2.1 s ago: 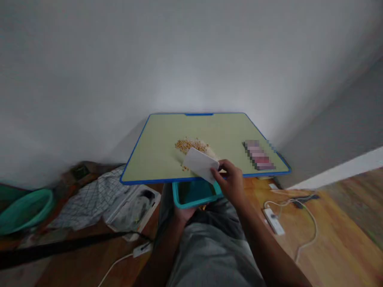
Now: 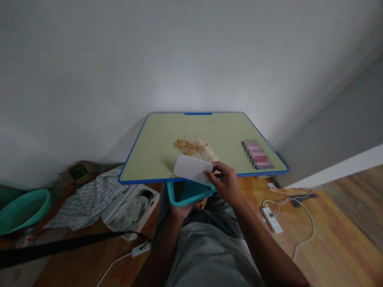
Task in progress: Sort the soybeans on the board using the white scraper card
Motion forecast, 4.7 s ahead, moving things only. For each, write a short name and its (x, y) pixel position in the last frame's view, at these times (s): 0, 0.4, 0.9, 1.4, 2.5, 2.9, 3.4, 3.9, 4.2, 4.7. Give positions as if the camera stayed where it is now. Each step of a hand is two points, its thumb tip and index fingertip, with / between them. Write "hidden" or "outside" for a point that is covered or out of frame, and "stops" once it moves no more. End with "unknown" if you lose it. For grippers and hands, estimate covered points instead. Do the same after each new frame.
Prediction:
white scraper card: (193, 170) (193, 171) (190, 171) (203, 162) (206, 164) (199, 167) (204, 166) (214, 163) (218, 161) (211, 164)
right hand: (205, 172)/(207, 174) (205, 172)/(206, 174) (203, 171)/(204, 173) (215, 167)/(216, 169) (215, 169)/(218, 171) (207, 172)/(211, 174) (211, 170)/(216, 174) (221, 168)/(227, 172) (224, 166)/(230, 169) (220, 170)/(225, 174)

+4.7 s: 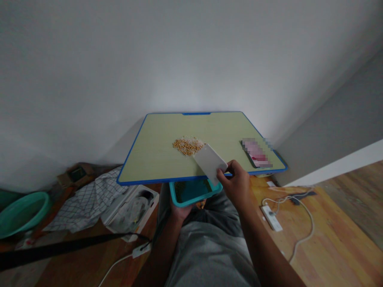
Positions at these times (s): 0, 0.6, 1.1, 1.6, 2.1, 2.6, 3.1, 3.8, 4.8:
white scraper card: (210, 163) (218, 159) (219, 158) (219, 161) (231, 156) (229, 159) (229, 162) (229, 156) (224, 137)
right hand: (219, 169)/(224, 173) (225, 166)/(230, 170) (226, 165)/(231, 168) (227, 167)/(233, 171) (236, 164)/(242, 168) (236, 165)/(242, 169) (236, 169)/(242, 171) (236, 164)/(241, 167) (228, 144)/(236, 140)

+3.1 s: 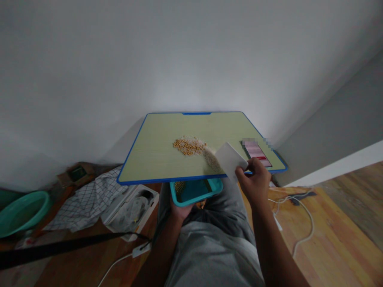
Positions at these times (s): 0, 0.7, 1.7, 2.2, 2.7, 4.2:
white scraper card: (231, 162) (232, 155) (226, 137) (226, 140) (223, 141) (215, 145)
right hand: (238, 168)/(244, 171) (239, 163)/(243, 166) (230, 143)/(238, 140) (232, 145)/(232, 140) (231, 146)/(230, 140) (224, 148)/(223, 142)

